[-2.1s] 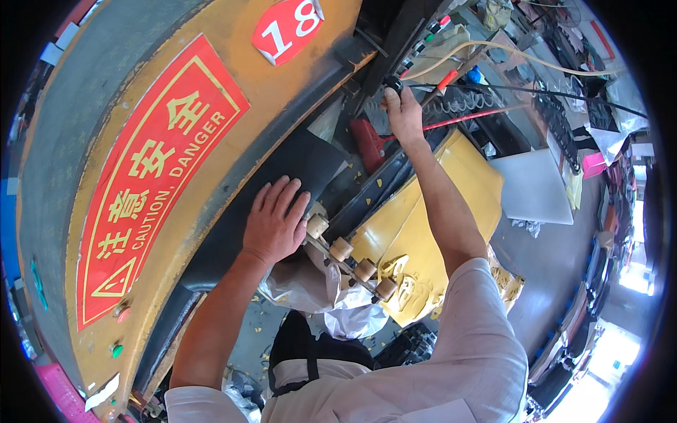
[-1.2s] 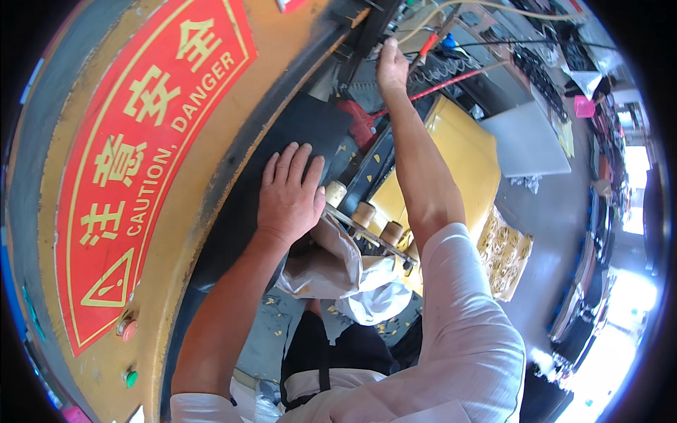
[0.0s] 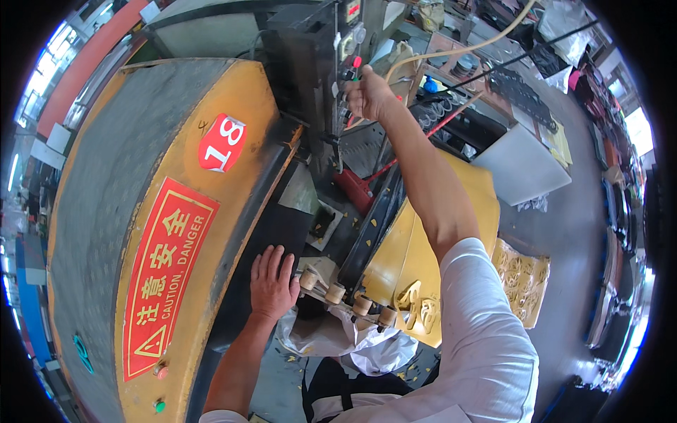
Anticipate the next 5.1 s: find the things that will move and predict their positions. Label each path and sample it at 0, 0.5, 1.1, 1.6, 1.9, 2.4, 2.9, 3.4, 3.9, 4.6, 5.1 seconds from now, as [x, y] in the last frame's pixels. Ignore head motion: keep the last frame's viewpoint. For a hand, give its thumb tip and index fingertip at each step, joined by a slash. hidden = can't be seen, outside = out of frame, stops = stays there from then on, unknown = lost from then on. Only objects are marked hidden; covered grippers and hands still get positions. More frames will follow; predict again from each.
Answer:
left hand: [294, 278]/[290, 255] [297, 279]/[293, 255] [303, 276]/[298, 255] [301, 278]/[296, 255] [300, 277]/[295, 256] [300, 276]/[295, 256] [300, 276]/[296, 254] [306, 273]/[300, 252] [309, 339]/[298, 324] [221, 414]/[202, 410] [219, 419]/[201, 414]
right hand: [362, 67]/[348, 84] [354, 67]/[358, 81] [354, 77]/[357, 89] [364, 73]/[354, 94] [368, 72]/[352, 93] [365, 63]/[354, 79] [359, 65]/[366, 76] [394, 192]/[394, 207] [364, 368]/[368, 372] outside outside

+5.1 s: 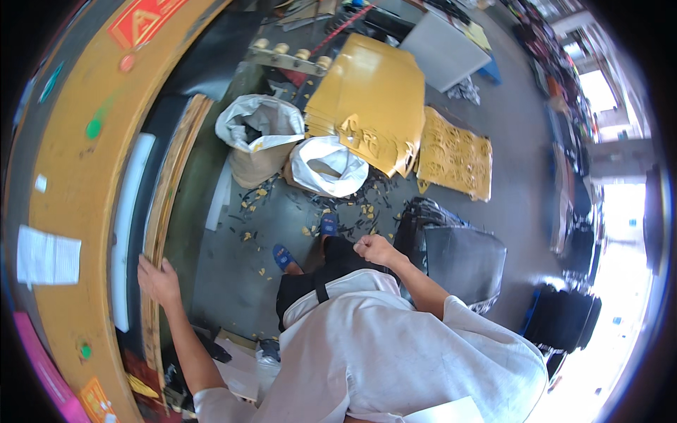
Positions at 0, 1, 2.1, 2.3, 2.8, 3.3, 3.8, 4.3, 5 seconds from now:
yellow leather sheet with cut-outs: [368, 100] [377, 114] [408, 148] [414, 183] [421, 186] [223, 325] [218, 360] [205, 355] [202, 340]
dark metal cutting die: hidden hidden [182, 260] [182, 260] [182, 260] [182, 260] [182, 260] [174, 249] [239, 88]
sliding press table with wooden edge: [148, 238] [254, 242] stops
left hand: [161, 261]/[139, 255] [334, 128]/[329, 134] [383, 160]/[375, 169] [379, 191]/[375, 193] [386, 282]/[379, 276] [334, 422]/[327, 417] [272, 405]/[274, 399] [272, 413]/[272, 406] [271, 410]/[271, 404]
right hand: [354, 246]/[359, 252] [416, 153]/[417, 161] [462, 163]/[455, 164] [459, 177]/[451, 172] [495, 190]/[487, 177] [410, 221]/[389, 215] [214, 292]/[215, 288] [204, 270]/[185, 255] [250, 107]/[251, 78]

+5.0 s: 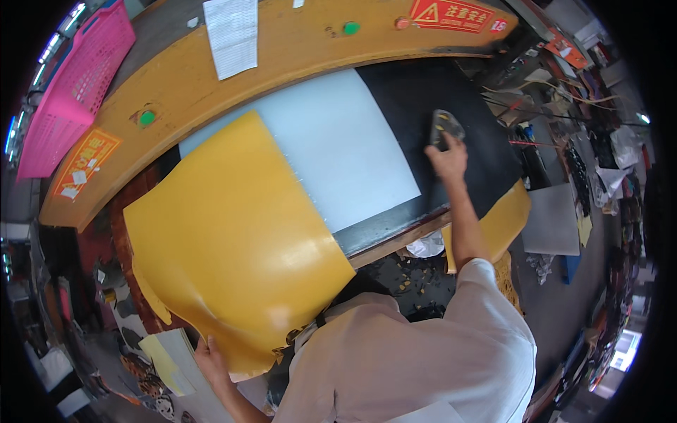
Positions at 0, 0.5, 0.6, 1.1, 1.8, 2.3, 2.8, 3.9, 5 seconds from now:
yellow leather sheet with cut-outs: [241, 241] [229, 241] [225, 244] [317, 189] [296, 184] [299, 173] [284, 184] stops
dark metal cutting die: [445, 135] [444, 149] [444, 149] [444, 149] [444, 149] [448, 146] [438, 139] [166, 242] [166, 235]
sliding press table with wooden edge: [365, 231] [365, 231] [365, 231] [365, 231] [365, 231] [365, 231] [365, 231] [203, 243] [187, 237]
left hand: [209, 335]/[212, 332] [207, 344]/[213, 344] [209, 351]/[214, 351] [247, 262]/[251, 257] [202, 232]/[202, 235] [224, 241]/[205, 237] [231, 238]/[211, 235] [247, 280]/[247, 288] [238, 288]/[237, 295]
right hand: [429, 149]/[446, 132] [324, 247]/[329, 250] [325, 242]/[323, 240] [416, 141]/[412, 143] [392, 155]/[391, 160] [440, 150]/[457, 137] [442, 136]/[449, 119] [222, 222]/[216, 192] [227, 230]/[225, 196]

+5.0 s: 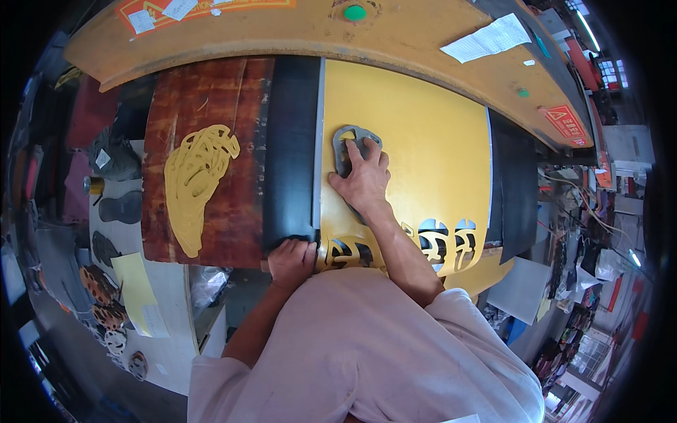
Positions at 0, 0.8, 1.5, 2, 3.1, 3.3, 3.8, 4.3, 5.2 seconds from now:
yellow leather sheet with cut-outs: [407, 164] [407, 164] [407, 164] [407, 164] [407, 164] [407, 164] [401, 166] [394, 162] [393, 159]
dark metal cutting die: [357, 164] [365, 78] hidden hidden [409, 160] [437, 169] [455, 199] [453, 184] [453, 184]
sliding press table with wooden edge: [291, 164] [289, 106] [284, 84] [288, 83] [288, 173] [281, 152] stops
left hand: [313, 243]/[306, 251] [305, 139]/[297, 149] [300, 95]/[292, 102] [299, 98]/[292, 105] [336, 218]/[336, 219] [336, 220]/[334, 218] [328, 143]/[307, 146] [317, 131]/[322, 134] [322, 123]/[326, 127]
right hand: [335, 177]/[350, 143] [373, 115]/[371, 111] [383, 115]/[384, 110] [379, 120]/[382, 117] [412, 163]/[395, 138] [443, 172]/[428, 144] [447, 204]/[453, 180] [418, 184]/[428, 165] [361, 160]/[358, 148]

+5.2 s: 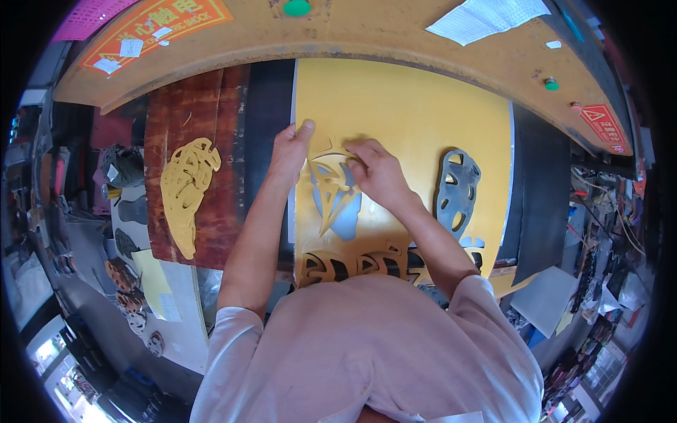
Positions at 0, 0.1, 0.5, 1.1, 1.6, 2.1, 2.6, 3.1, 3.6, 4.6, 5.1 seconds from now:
dark metal cutting die: [456, 192] [456, 192] [456, 192] [454, 185] [479, 204] [555, 260] [525, 288] [525, 287] [492, 212] [394, 161] [393, 174]
sliding press table with wooden edge: [262, 153] [262, 153] [262, 153] [262, 153] [262, 153] [262, 153] [262, 153] [262, 153] [262, 153] [262, 153] [266, 176]
left hand: [310, 121]/[318, 124] [310, 120]/[317, 125] [297, 176]/[287, 157] [410, 221]/[404, 187] [423, 277]/[423, 273] [404, 213]/[401, 193] [399, 207]/[398, 187] [399, 207]/[401, 188] [397, 242]/[398, 229] [310, 250]/[306, 238] [302, 250]/[291, 239]
right hand: [352, 160]/[349, 147] [361, 170]/[359, 154] [428, 213]/[424, 208] [426, 198]/[450, 175] [465, 213]/[471, 183] [556, 269]/[552, 245] [532, 298]/[527, 276] [534, 298]/[527, 275] [490, 221]/[491, 199] [378, 190]/[390, 158] [450, 193]/[460, 178]

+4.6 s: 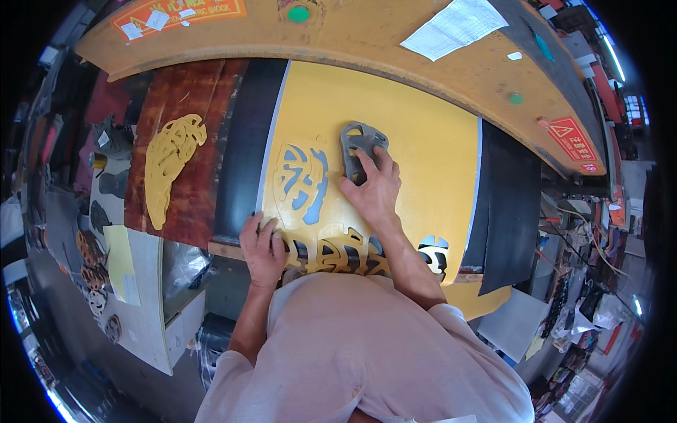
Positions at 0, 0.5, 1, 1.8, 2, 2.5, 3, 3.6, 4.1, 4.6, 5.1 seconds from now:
dark metal cutting die: [363, 157] [361, 169] [361, 169] [361, 169] [361, 169] [361, 169] [361, 169] [361, 169] [338, 270] [411, 302] [428, 309]
sliding press table with wooden edge: [245, 157] [244, 158] [240, 181] [222, 201] [216, 210] [223, 232] [233, 230] [237, 276] [243, 283] stops
left hand: [275, 236]/[272, 222] [267, 236]/[258, 223] [265, 227]/[259, 214] [258, 213]/[251, 211] [255, 216]/[250, 214] [252, 216]/[247, 212] [253, 226]/[248, 221] [268, 291]/[271, 287] [316, 314]/[316, 314] [323, 315]/[322, 309] [316, 279]/[330, 275]
right hand: [345, 183]/[360, 156] [415, 194]/[426, 182] [421, 212]/[431, 200] [500, 264]/[488, 258] [485, 263]/[476, 260] [447, 250]/[448, 247] [443, 259]/[444, 256] [397, 303]/[407, 293] [325, 315]/[332, 299] [395, 366]/[403, 327] [409, 339]/[426, 321]

